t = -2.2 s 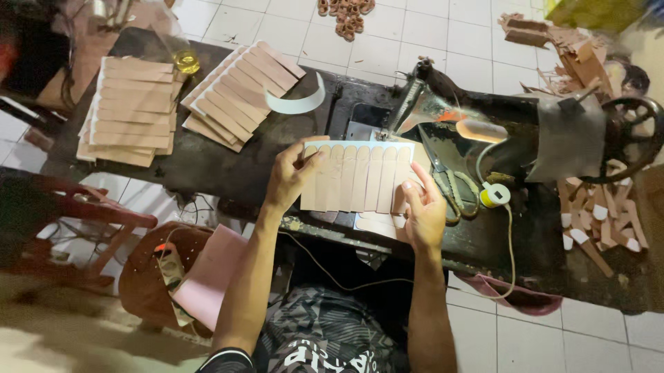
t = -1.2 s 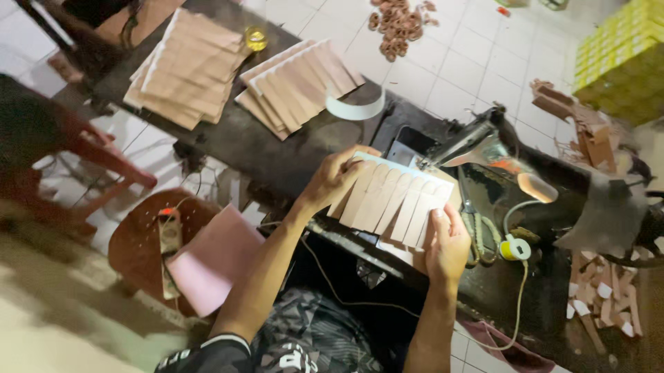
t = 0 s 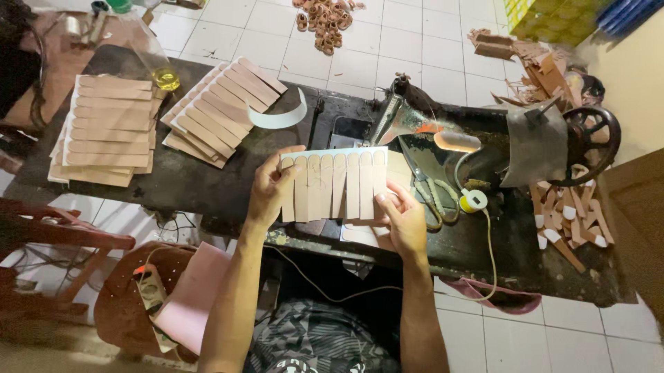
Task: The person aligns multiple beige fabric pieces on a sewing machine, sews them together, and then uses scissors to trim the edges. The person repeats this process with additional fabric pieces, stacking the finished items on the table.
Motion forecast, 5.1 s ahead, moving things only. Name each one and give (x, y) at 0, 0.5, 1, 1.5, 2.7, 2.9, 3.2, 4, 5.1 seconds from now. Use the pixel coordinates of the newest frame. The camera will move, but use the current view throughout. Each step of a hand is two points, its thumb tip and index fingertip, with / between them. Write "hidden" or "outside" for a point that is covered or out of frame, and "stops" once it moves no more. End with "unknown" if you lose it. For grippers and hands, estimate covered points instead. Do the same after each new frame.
sheet of beige strips with white edge: (334, 185) (334, 186) (329, 178) (331, 192) (335, 191) (337, 189) (340, 188) (350, 186) (346, 184)
left hand: (299, 168)/(303, 150) (295, 160)/(304, 149) (289, 165)/(297, 149) (294, 172)/(304, 156) (282, 164)/(304, 153) (284, 165)/(304, 152) (288, 162)/(296, 161) (304, 168)/(306, 157) (302, 164)/(302, 163)
right hand: (380, 197)/(382, 180) (381, 197)/(382, 181) (381, 197)/(380, 182) (382, 196)/(380, 181) (386, 195)/(384, 181) (388, 192)/(385, 178) (390, 192)/(389, 178) (396, 193)/(399, 177) (395, 190)/(395, 177)

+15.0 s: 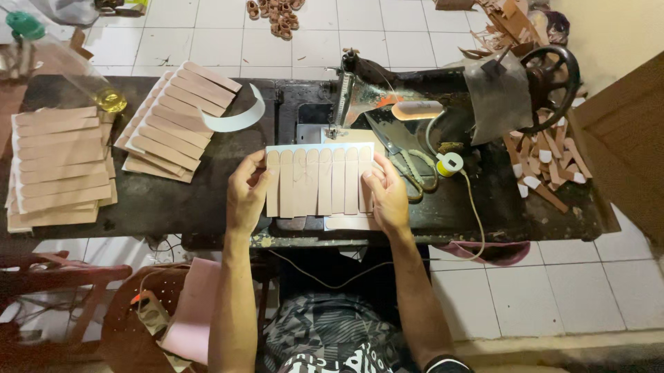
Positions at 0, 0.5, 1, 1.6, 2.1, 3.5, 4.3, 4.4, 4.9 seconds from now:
sheet of beige strips with white edge: (320, 180) (318, 181) (322, 181) (275, 143) (347, 221) (333, 234) (336, 232) (339, 233) (331, 240)
scissors with wrapped handles: (399, 154) (399, 154) (399, 154) (399, 154) (399, 154) (385, 259) (367, 257) (370, 259) (371, 266)
left hand: (273, 169)/(273, 153) (272, 171)/(271, 154) (281, 176)/(279, 158) (221, 135)/(226, 119) (339, 217)/(328, 188) (335, 212)/(335, 207) (330, 205)/(329, 205) (328, 202)/(331, 209) (333, 219)/(329, 218)
right hand: (366, 174)/(368, 152) (368, 171)/(363, 157) (364, 173)/(363, 156) (368, 183)/(361, 166) (397, 206)/(400, 191) (409, 274)/(369, 302) (383, 258)/(352, 288) (383, 257)/(351, 285) (390, 279)/(349, 298)

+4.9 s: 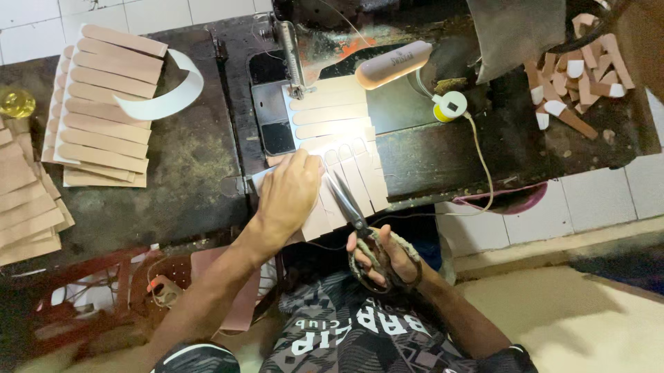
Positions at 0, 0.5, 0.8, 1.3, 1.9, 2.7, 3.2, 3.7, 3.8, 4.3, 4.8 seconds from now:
sheet of beige strips with white edge: (322, 196) (320, 193) (321, 194) (325, 194) (327, 191) (320, 190) (314, 191) (311, 193) (314, 189) (323, 189) (311, 188)
scissors with wrapped handles: (363, 230) (359, 231) (357, 234) (355, 239) (350, 238) (354, 235) (393, 231) (387, 217) (396, 214) (410, 141) (404, 125)
left hand: (319, 172)/(314, 172) (311, 184)/(304, 161) (309, 176)/(305, 170) (293, 170)/(295, 174) (304, 181)/(300, 177) (289, 186)/(273, 168) (357, 193)/(350, 152) (350, 153)/(346, 152) (349, 155)/(345, 154) (277, 183)/(258, 169) (255, 153)/(271, 143)
right hand: (390, 227)/(351, 249) (379, 223)/(344, 247) (380, 226)/(342, 251) (377, 227)/(345, 256) (367, 226)/(336, 257) (380, 230)/(345, 248) (411, 234)/(371, 242) (408, 212)/(362, 233) (415, 208)/(370, 232) (406, 168)/(426, 135) (403, 140)/(423, 110)

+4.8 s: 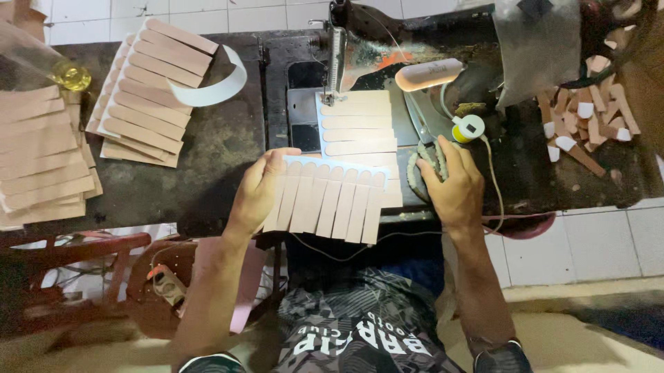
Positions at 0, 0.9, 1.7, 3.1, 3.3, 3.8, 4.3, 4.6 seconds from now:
sheet of beige strips with white edge: (327, 198) (326, 174) (341, 178) (339, 173) (336, 172) (184, 129) (41, 146) (52, 148)
small pink gooseneck lamp: (428, 74) (428, 74) (433, 68) (450, 67) stops
left hand: (281, 157)/(296, 151) (288, 155)/(293, 138) (292, 141)/(302, 134) (296, 142)/(304, 129) (303, 151)/(306, 133) (124, 160)/(108, 135) (52, 161)/outside (64, 162)/outside
right hand: (419, 164)/(441, 138) (437, 154)/(441, 141) (470, 74)/(446, 73) (502, 68)/(435, 66) (408, 122)/(396, 104) (370, 152)/(370, 135) (357, 155)/(359, 137) (234, 178)/(214, 148)

